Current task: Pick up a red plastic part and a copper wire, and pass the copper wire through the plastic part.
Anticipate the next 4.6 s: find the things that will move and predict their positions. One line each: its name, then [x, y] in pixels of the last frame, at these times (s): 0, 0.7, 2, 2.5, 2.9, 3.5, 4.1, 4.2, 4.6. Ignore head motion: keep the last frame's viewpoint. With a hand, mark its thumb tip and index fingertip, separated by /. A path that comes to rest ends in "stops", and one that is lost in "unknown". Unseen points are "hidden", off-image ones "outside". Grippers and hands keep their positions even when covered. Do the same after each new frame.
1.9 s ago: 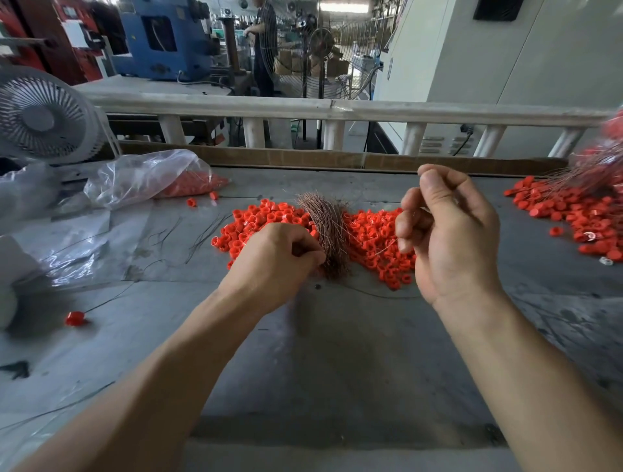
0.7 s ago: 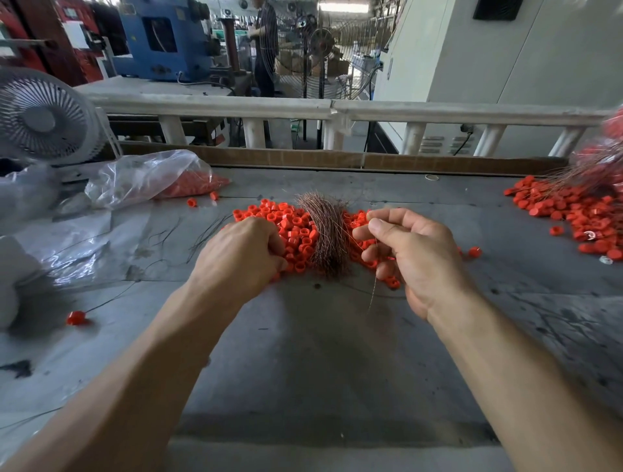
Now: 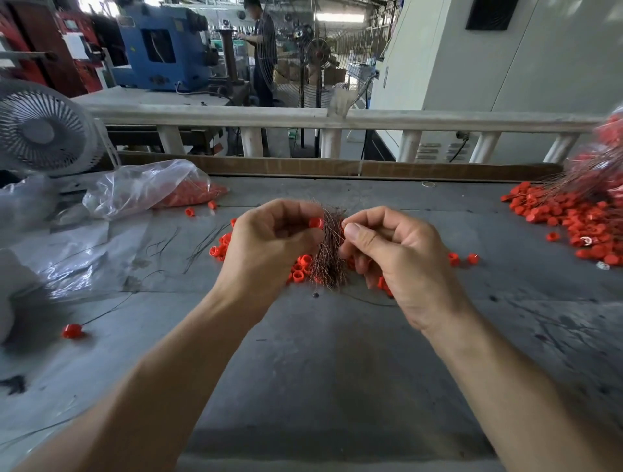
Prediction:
thin copper wire: [345, 234] [341, 232] [342, 233] [342, 235] [345, 232] [331, 226] hidden hidden hidden
red plastic cup-shaped part: [315, 223] [332, 225] [334, 228] [331, 223] [330, 220] [325, 219] [332, 224] [333, 224] [339, 225]
small red plastic insert: hidden hidden hidden hidden hidden hidden [369, 213] [365, 214] [349, 222]
left hand: [319, 239]/[318, 217] [330, 240]/[337, 217] [326, 233]/[339, 216] [322, 230]/[335, 219] [320, 226]/[332, 217] [318, 223]/[327, 218] [326, 227]/[333, 222] [328, 227]/[334, 221] [331, 229]/[340, 222]
right hand: [348, 228]/[345, 229] [345, 228]/[342, 232] [343, 231]/[343, 239] [355, 235]/[339, 225] [355, 229]/[346, 224] [362, 280]/[384, 283] [367, 223]/[372, 214] [366, 225]/[366, 212] [351, 228]/[353, 225]

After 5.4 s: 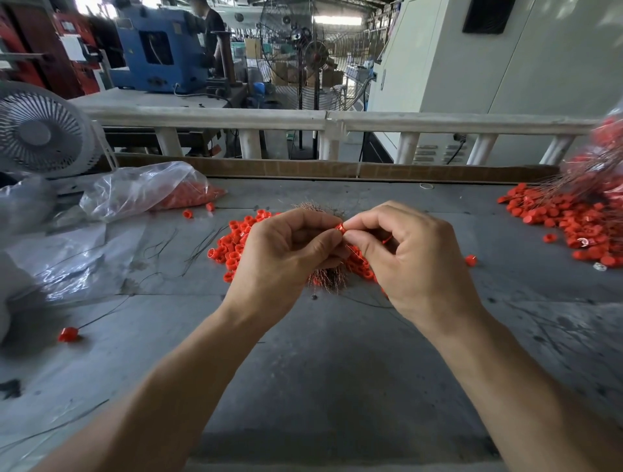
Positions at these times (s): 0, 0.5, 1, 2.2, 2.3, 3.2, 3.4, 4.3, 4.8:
thin copper wire: hidden hidden hidden [326, 240] [326, 241] [442, 225] [451, 239] [440, 235] [441, 234]
red plastic cup-shaped part: [340, 229] [339, 228] [345, 235] [336, 240] [336, 240] hidden hidden [460, 265] [463, 265]
small red plastic insert: [343, 228] [340, 227] [347, 234] [338, 240] [338, 240] hidden hidden [461, 265] [464, 265]
left hand: [336, 238]/[341, 226] [333, 233]/[342, 231] [325, 237]/[345, 237] [322, 229]/[325, 230] [322, 232]/[323, 233] [300, 225]/[307, 229] [300, 231]/[310, 234] [293, 229]/[303, 234] [286, 231]/[295, 235]
right hand: [349, 232]/[347, 227] [337, 239]/[343, 228] [345, 233]/[352, 234] [334, 245]/[331, 225] [334, 247]/[330, 227] [447, 232]/[450, 228] [457, 250]/[462, 245] [457, 255]/[456, 256] [422, 239]/[419, 234]

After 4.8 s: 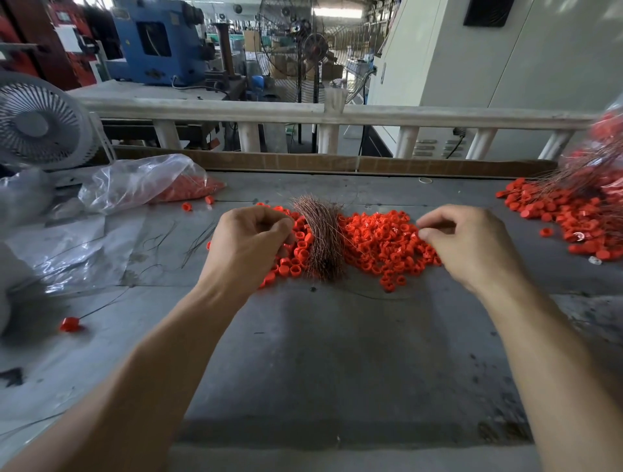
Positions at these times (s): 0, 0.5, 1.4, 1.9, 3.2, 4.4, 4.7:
thin copper wire: hidden hidden [400, 189] [418, 178] [339, 230] stops
left hand: [285, 223]/[294, 227] [285, 236]/[290, 238] [298, 267]/[297, 264] [307, 240]/[304, 232] [336, 242]/[347, 216] [326, 227]/[338, 215] [321, 230]/[333, 215]
right hand: [420, 232]/[417, 227] [357, 252]/[347, 243] [408, 186]/[399, 180] [426, 181]/[414, 166] [342, 226]/[341, 232] [340, 228]/[341, 235] [347, 229]/[340, 233]

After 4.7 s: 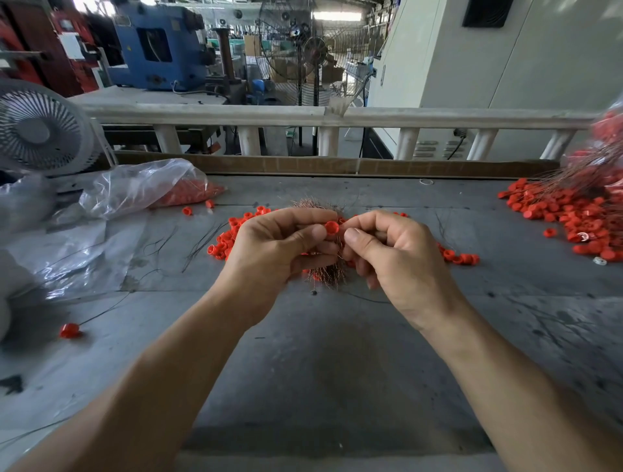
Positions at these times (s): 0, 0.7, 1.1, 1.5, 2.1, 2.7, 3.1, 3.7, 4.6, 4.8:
thin copper wire: [342, 232] [343, 236] [342, 233] [344, 233] [325, 225] hidden hidden hidden hidden hidden
red plastic cup-shaped part: [332, 228] [329, 222] [327, 219] [330, 222] [318, 218] [323, 223] [325, 225] [332, 230] stops
small red plastic insert: hidden hidden hidden hidden hidden hidden [391, 255] [349, 230] [339, 228] [339, 229]
left hand: [321, 233]/[333, 218] [318, 228]/[330, 220] [316, 221]/[327, 217] [319, 224]/[331, 218] [311, 222]/[318, 215] [316, 225]/[323, 220] [319, 227]/[325, 222] [324, 232]/[330, 226] [331, 234]/[335, 225] [330, 234]/[336, 227]
right hand: [348, 232]/[340, 236] [350, 234]/[336, 220] [346, 234]/[340, 221] [349, 234]/[339, 223] [394, 246]/[396, 247] [379, 288]/[392, 287] [386, 264]/[389, 255] [350, 238]/[352, 227] [342, 236]/[342, 232] [341, 235]/[341, 230]

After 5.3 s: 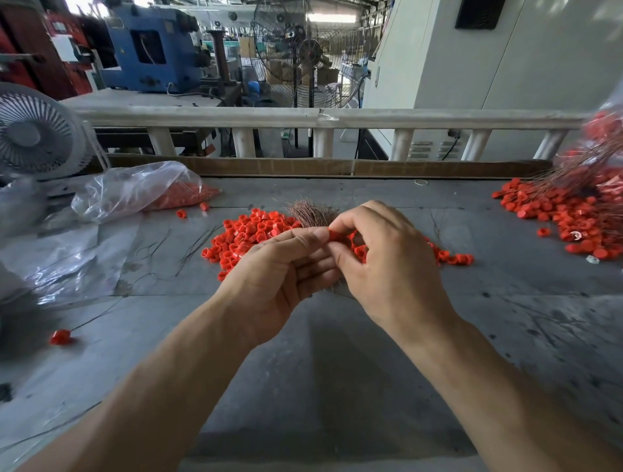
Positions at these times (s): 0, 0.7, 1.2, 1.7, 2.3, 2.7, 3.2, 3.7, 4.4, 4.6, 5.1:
thin copper wire: hidden hidden hidden hidden [275, 185] [285, 205] [296, 216] [298, 239] [379, 208] [441, 220] [445, 235]
red plastic cup-shaped part: [335, 235] [331, 235] [336, 240] [327, 235] [330, 240] [329, 242] [330, 246] [326, 251] hidden hidden hidden
small red plastic insert: [337, 235] [333, 235] [338, 240] [329, 235] [332, 240] [331, 242] [331, 246] [327, 251] hidden hidden hidden
left hand: [327, 234]/[335, 233] [325, 233]/[334, 241] [328, 239]/[340, 246] [317, 238]/[325, 225] [314, 232]/[320, 224] [317, 235]/[320, 233] [313, 235]/[310, 236] [294, 224]/[288, 224] [268, 215]/[271, 211] [277, 222]/[283, 219] [281, 224]/[288, 227]
right hand: [330, 241]/[337, 234] [333, 239]/[341, 238] [341, 240]/[344, 244] [332, 241]/[329, 226] [332, 246]/[327, 234] [331, 248]/[324, 236] [318, 254]/[321, 242] [320, 259]/[319, 246] [399, 223]/[401, 214] [450, 236]/[459, 232] [456, 252]/[462, 248]

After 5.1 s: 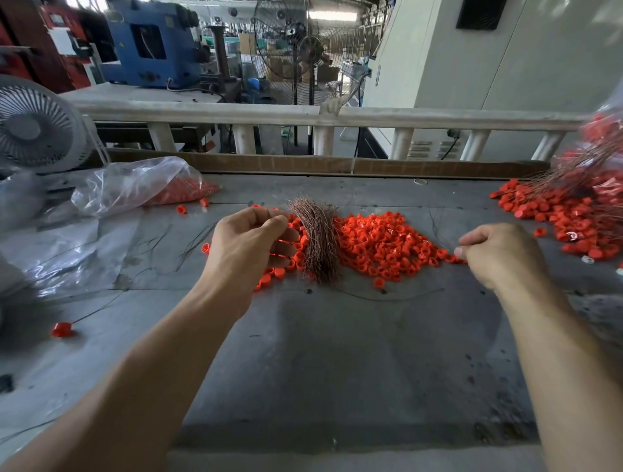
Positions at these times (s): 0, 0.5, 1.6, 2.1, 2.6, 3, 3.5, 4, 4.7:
thin copper wire: hidden hidden [325, 227] [323, 222] [359, 215] [362, 242] [351, 265] [328, 231] [330, 227]
red plastic cup-shaped part: hidden hidden hidden hidden hidden hidden hidden [316, 236] [320, 223]
left hand: [282, 221]/[288, 223] [285, 239]/[292, 238] [323, 245]/[327, 244] [317, 216]/[312, 219] [285, 251]/[283, 254] [278, 271]/[289, 261] [281, 272]/[284, 264] [311, 230]/[314, 229] [315, 236]/[320, 217]
right hand: [454, 251]/[459, 246] [361, 248]/[362, 245] [335, 232]/[330, 229] [329, 230]/[325, 232] [366, 205]/[360, 209] [363, 213]/[356, 209] [346, 226]/[341, 228] [335, 229]/[330, 231] [337, 227]/[330, 234]

